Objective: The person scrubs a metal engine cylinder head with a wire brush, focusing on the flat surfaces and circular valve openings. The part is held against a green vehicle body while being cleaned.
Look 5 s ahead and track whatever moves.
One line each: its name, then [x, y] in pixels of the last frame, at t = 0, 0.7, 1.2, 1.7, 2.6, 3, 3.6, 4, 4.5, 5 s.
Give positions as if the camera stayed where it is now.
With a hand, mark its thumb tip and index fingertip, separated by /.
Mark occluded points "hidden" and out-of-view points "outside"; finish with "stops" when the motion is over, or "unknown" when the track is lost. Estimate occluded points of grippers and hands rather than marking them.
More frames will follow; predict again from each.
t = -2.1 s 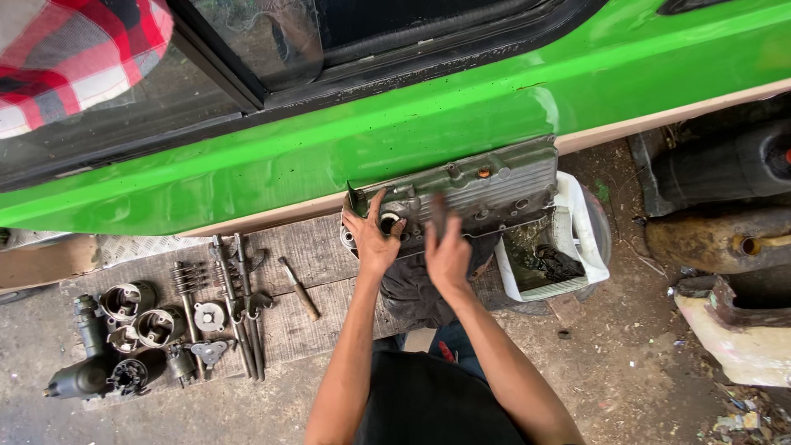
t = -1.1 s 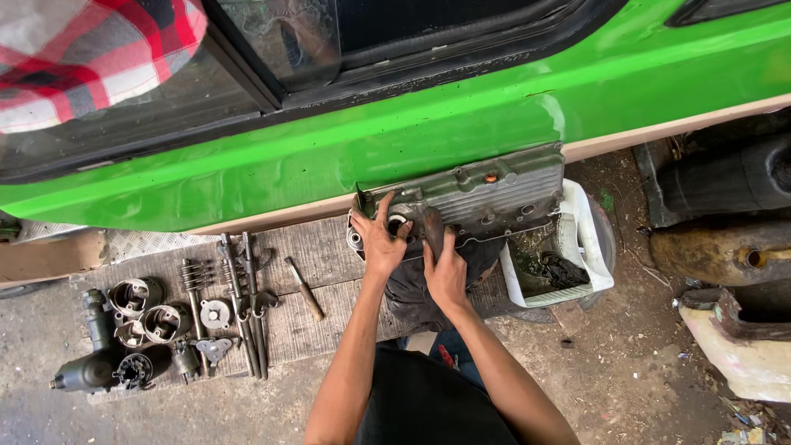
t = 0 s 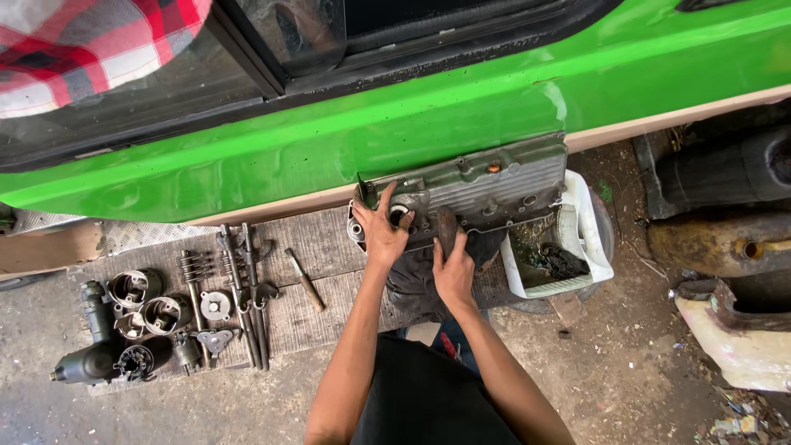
wire brush with dark wooden handle: [446, 231] [459, 214] [465, 221] [463, 213] [471, 217] [432, 227] [459, 215] [437, 230] [440, 240] [458, 202]
right hand: [438, 223]/[455, 205] [451, 212]/[477, 197] [454, 220]/[471, 210] [451, 216]/[468, 210] [459, 219]/[469, 218] [437, 236]/[448, 225] [446, 226]/[456, 223] [433, 240]/[447, 234] [431, 223]/[448, 209] [446, 216]/[463, 213]

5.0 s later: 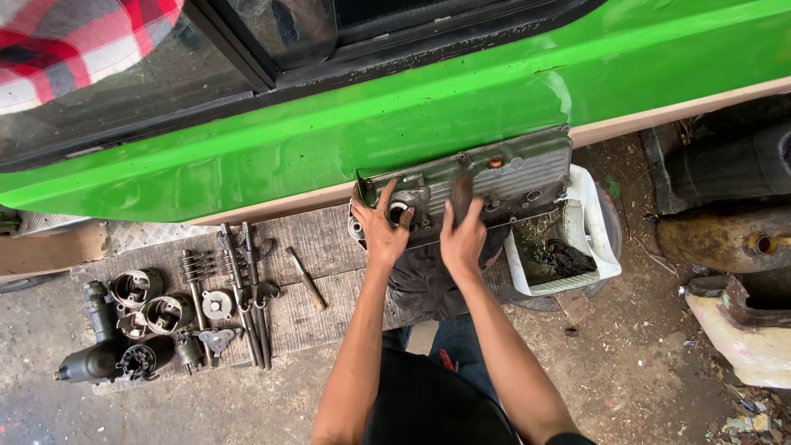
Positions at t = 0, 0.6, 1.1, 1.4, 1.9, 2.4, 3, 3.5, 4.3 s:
wire brush with dark wooden handle: [461, 198] [435, 231] [469, 209] [481, 202] [467, 211] [432, 226] [478, 214] [485, 214] [475, 224]
left hand: [415, 210]/[393, 179] [414, 210]/[394, 179] [414, 213]/[395, 181] [415, 211]/[393, 181] [408, 213]/[395, 181] [409, 214]/[395, 181] [421, 218]/[432, 183] [445, 226]/[434, 178] [437, 226]/[434, 176]
right hand: [449, 213]/[466, 209] [429, 224]/[448, 205] [448, 220]/[462, 218] [457, 216]/[471, 217] [449, 219]/[463, 219] [437, 230]/[448, 220] [466, 219]/[486, 208] [476, 225]/[497, 219] [466, 230]/[476, 231]

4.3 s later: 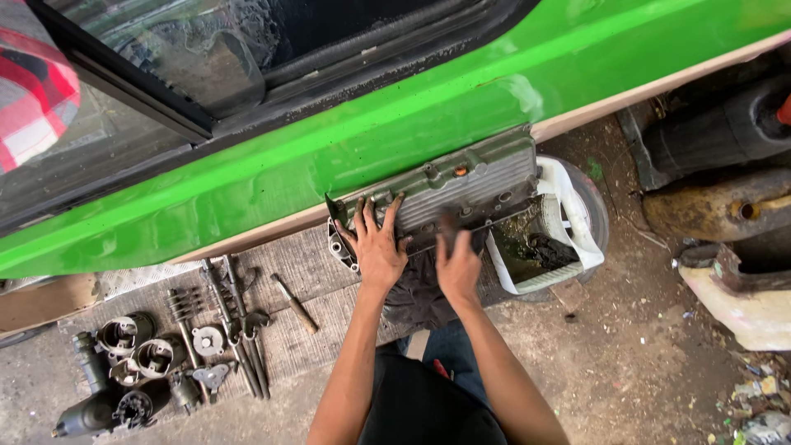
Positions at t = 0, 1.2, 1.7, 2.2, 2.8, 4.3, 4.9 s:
wire brush with dark wooden handle: [449, 231] [444, 226] [482, 230] [456, 222] [462, 209] [480, 220] [469, 204]
right hand: [440, 238]/[451, 239] [446, 238]/[457, 239] [477, 240]/[482, 242] [453, 236]/[483, 220] [459, 226]/[455, 232] [485, 226]/[475, 244] [475, 222]/[488, 232]

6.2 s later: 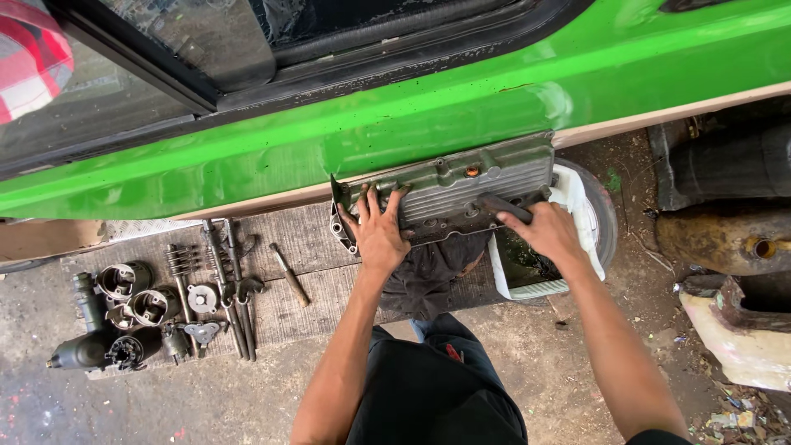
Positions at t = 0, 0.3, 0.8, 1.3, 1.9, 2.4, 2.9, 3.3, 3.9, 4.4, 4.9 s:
wire brush with dark wooden handle: [503, 209] [501, 206] [486, 212] [487, 205] [485, 206] [487, 207] [497, 221] [494, 223] [463, 209] [450, 213] [456, 216]
right hand: [483, 212]/[509, 228] [486, 213]/[511, 227] [483, 219]/[485, 242] [488, 220]/[490, 241] [489, 218]/[489, 243] [490, 223]/[494, 244] [486, 213]/[491, 238] [486, 221]/[494, 244] [467, 223]/[509, 234] [461, 233]/[506, 224] [461, 233]/[508, 213]

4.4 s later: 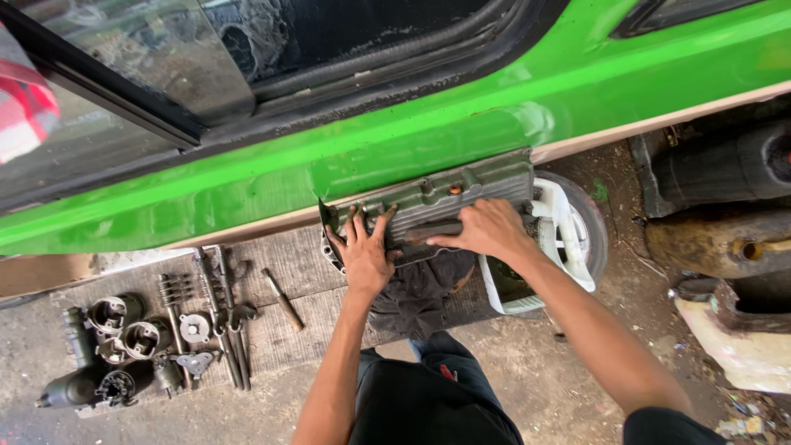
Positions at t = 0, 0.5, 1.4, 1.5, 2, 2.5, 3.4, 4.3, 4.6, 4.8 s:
wire brush with dark wooden handle: [435, 230] [441, 233] [451, 221] [449, 234] [451, 242] [456, 217] [449, 235] [478, 208] [457, 215] [475, 208]
right hand: [446, 249]/[490, 238] [446, 249]/[491, 228] [447, 247]/[449, 238] [447, 244]/[448, 234] [442, 249]/[442, 247] [448, 242]/[436, 246] [426, 235]/[442, 232] [497, 226]/[491, 198] [494, 224]/[473, 206] [505, 215]/[487, 201]

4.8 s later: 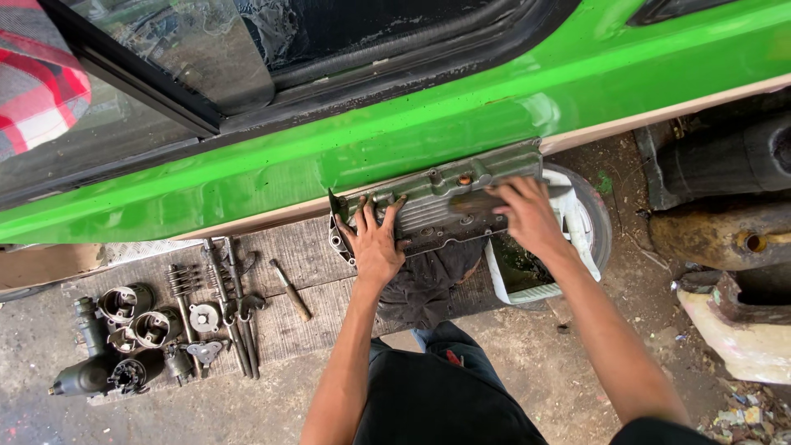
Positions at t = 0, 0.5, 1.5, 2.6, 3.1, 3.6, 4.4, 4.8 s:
wire brush with dark wooden handle: [480, 201] [495, 199] [501, 204] [489, 214] [490, 240] [524, 217] [493, 219] [558, 179]
right hand: [510, 208]/[492, 195] [507, 205]/[491, 189] [498, 228]/[512, 204] [491, 234]/[499, 211] [489, 251]/[493, 225] [508, 228]/[534, 211] [482, 226]/[504, 198] [523, 195]/[555, 179]

